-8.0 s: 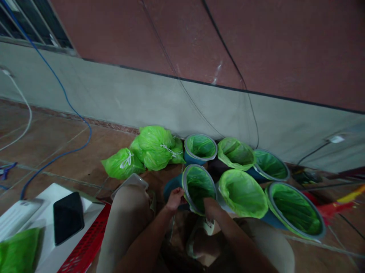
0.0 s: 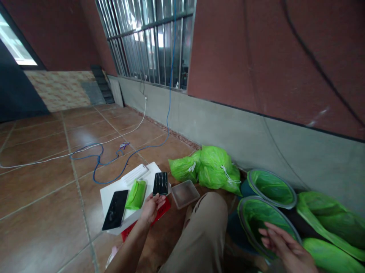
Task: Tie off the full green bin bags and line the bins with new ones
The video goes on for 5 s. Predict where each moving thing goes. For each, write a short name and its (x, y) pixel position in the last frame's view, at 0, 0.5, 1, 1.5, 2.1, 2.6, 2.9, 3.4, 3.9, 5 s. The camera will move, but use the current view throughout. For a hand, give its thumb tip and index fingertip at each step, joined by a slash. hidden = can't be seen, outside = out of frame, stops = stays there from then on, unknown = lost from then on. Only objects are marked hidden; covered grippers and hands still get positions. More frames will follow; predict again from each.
black smartphone: (161, 184) (215, 206) (226, 217) (227, 225) (229, 228) (230, 229) (230, 231) stops
left hand: (160, 195)/(157, 195) (214, 232)/(213, 218) (212, 209)/(224, 218) (220, 221)/(232, 229) (222, 222)/(234, 234) (222, 226)/(234, 233) (223, 227)/(236, 237) stops
right hand: (268, 228)/(266, 224) (239, 209)/(227, 203) (249, 222)/(242, 216) (246, 227)/(244, 222) (250, 232)/(248, 227) (252, 232)/(245, 225) (235, 250)/(237, 226) (248, 235)/(237, 227) (252, 235)/(236, 225) (254, 236)/(236, 225)

